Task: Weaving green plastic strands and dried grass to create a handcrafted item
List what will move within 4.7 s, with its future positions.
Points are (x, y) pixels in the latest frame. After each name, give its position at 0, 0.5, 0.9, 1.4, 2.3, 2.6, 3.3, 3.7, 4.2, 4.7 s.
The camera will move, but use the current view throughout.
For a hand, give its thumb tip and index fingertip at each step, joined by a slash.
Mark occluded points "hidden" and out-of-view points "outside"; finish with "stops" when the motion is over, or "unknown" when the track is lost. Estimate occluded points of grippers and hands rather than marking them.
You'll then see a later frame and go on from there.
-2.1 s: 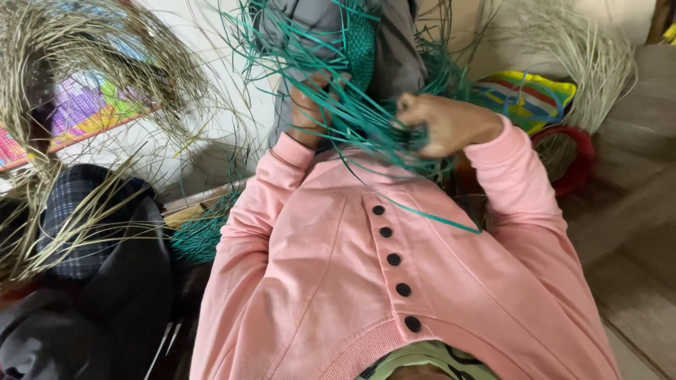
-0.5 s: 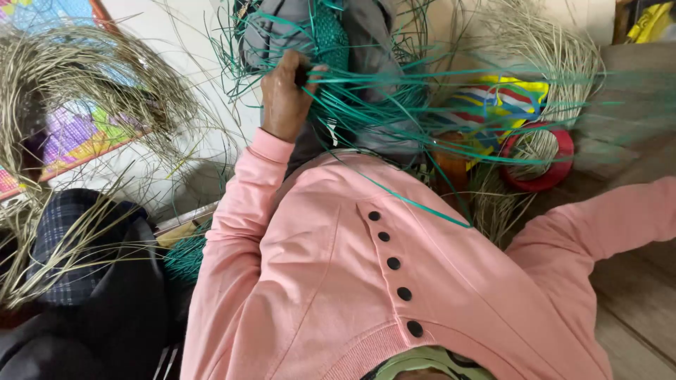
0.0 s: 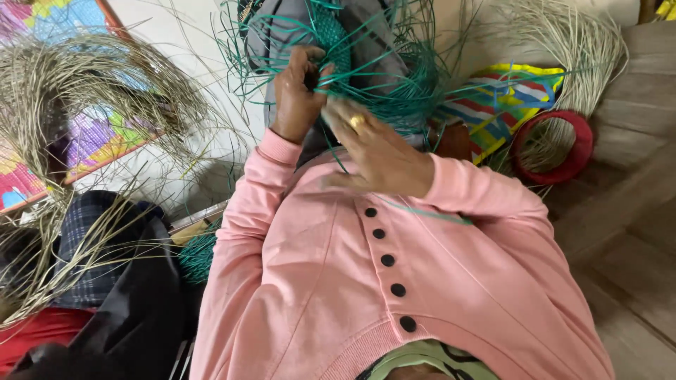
green plastic woven piece with loose strands: (332, 53) (335, 60) (335, 59) (339, 54) (336, 51) (334, 54) (333, 66) (338, 64) (338, 64) (337, 55)
left hand: (331, 71)/(320, 57) (329, 74)/(318, 59) (328, 76)/(317, 60) (328, 76)/(322, 55) (338, 64)/(343, 50) (351, 57)/(348, 49) unknown
right hand: (330, 185)/(329, 115) (427, 104)/(411, 79) (542, 100)/(570, 52) (413, 178)/(408, 165) (343, 122)/(358, 120) (340, 120)/(353, 104) (342, 121)/(356, 114) (343, 120)/(354, 115) (336, 130)/(349, 118) (341, 92)/(328, 80)

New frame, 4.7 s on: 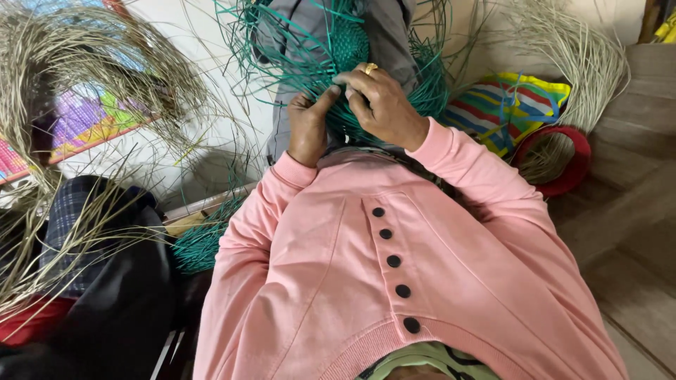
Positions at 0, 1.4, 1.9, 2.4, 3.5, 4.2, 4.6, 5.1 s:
green plastic woven piece with loose strands: (346, 55) (345, 58) (350, 61) (349, 69) (355, 72) (355, 70) (353, 69) (354, 58)
left hand: (334, 94)/(335, 91) (339, 88)/(333, 103) (337, 86)/(328, 95) (336, 92)/(329, 99) (332, 109)/(327, 119) (338, 109)/(339, 117) stops
right hand: (350, 94)/(337, 81) (378, 82)/(375, 37) (347, 105)/(346, 101) (315, 159)/(305, 144) (324, 161)/(326, 159) (347, 120)/(368, 120) (360, 131)/(383, 130) (370, 103)/(354, 71)

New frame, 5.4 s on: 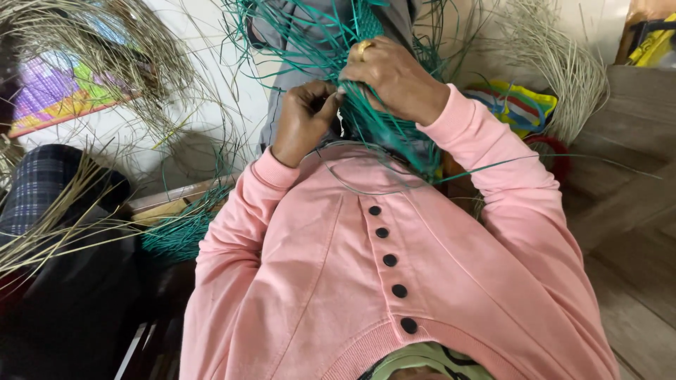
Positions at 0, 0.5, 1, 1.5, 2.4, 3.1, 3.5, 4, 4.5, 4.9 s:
green plastic woven piece with loose strands: (355, 46) (351, 45) (351, 44) (354, 52) (357, 52) (356, 46) (347, 54) (354, 52) (344, 61) (350, 56)
right hand: (353, 86)/(346, 83) (342, 92)/(336, 86) (341, 94)/(340, 88) (351, 114)/(340, 106) (353, 110)/(342, 100) (345, 96)/(347, 91) (342, 76)/(338, 70) (354, 100)/(348, 94) (329, 76)/(334, 59) (352, 99)/(351, 94)

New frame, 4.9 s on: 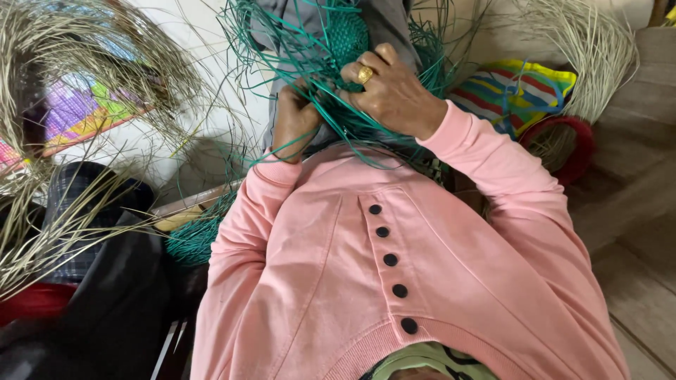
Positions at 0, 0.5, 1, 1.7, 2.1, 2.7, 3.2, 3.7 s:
green plastic woven piece with loose strands: (342, 51) (334, 57) (341, 46) (336, 42) (337, 39) (329, 47) (340, 50) (345, 34)
left hand: (328, 97)/(332, 91) (332, 92)/(319, 98) (326, 93)/(332, 85) (336, 101)/(323, 99) (332, 96)/(327, 79) (332, 84)/(336, 82) (323, 79)/(328, 85) (335, 80)/(337, 82)
right hand: (346, 95)/(345, 91) (319, 76)/(324, 57) (346, 91)/(343, 89) (340, 81)/(335, 69) (346, 82)/(344, 68) (320, 50)/(324, 47) (363, 139)/(363, 137) (311, 121)/(324, 70)

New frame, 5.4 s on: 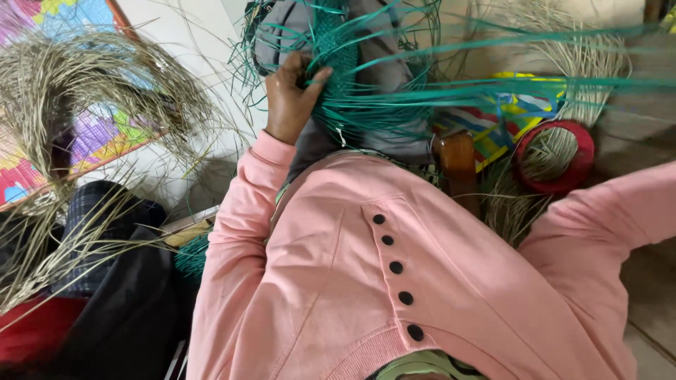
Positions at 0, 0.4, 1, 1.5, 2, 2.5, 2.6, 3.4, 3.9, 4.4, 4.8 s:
green plastic woven piece with loose strands: (336, 59) (349, 69) (358, 78) (351, 80) (348, 74) (350, 69) (349, 67) (359, 66) (352, 74) (351, 69) (353, 67)
left hand: (328, 73)/(314, 66) (348, 79)/(340, 61) (332, 80)/(334, 61) (154, 24)/(178, 39) (328, 97)/(341, 107) (331, 106)/(336, 107) (332, 107)/(336, 109) (347, 80)/(338, 88) (311, 83)/(320, 86) (316, 99)/(314, 101) (330, 107)/(328, 118)

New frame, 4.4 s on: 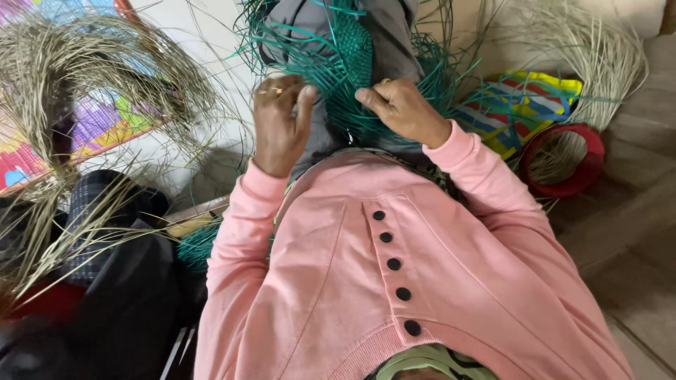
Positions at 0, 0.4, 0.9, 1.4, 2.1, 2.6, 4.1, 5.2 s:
green plastic woven piece with loose strands: (350, 61) (352, 58) (347, 55) (336, 77) (338, 53) (340, 52) (348, 51) (343, 54)
left hand: (313, 90)/(311, 92) (327, 99)/(325, 111) (329, 99)/(331, 105) (333, 98)/(331, 106) (327, 94)/(325, 88) (332, 102)/(330, 106) (336, 91)/(338, 99) (341, 93)/(344, 90)
right hand: (361, 95)/(387, 115) (355, 111)/(364, 113) (367, 105)/(355, 69) (333, 98)/(326, 68) (335, 89)/(336, 82) (339, 97)/(338, 93) (350, 101)/(349, 97) (345, 76)/(351, 77)

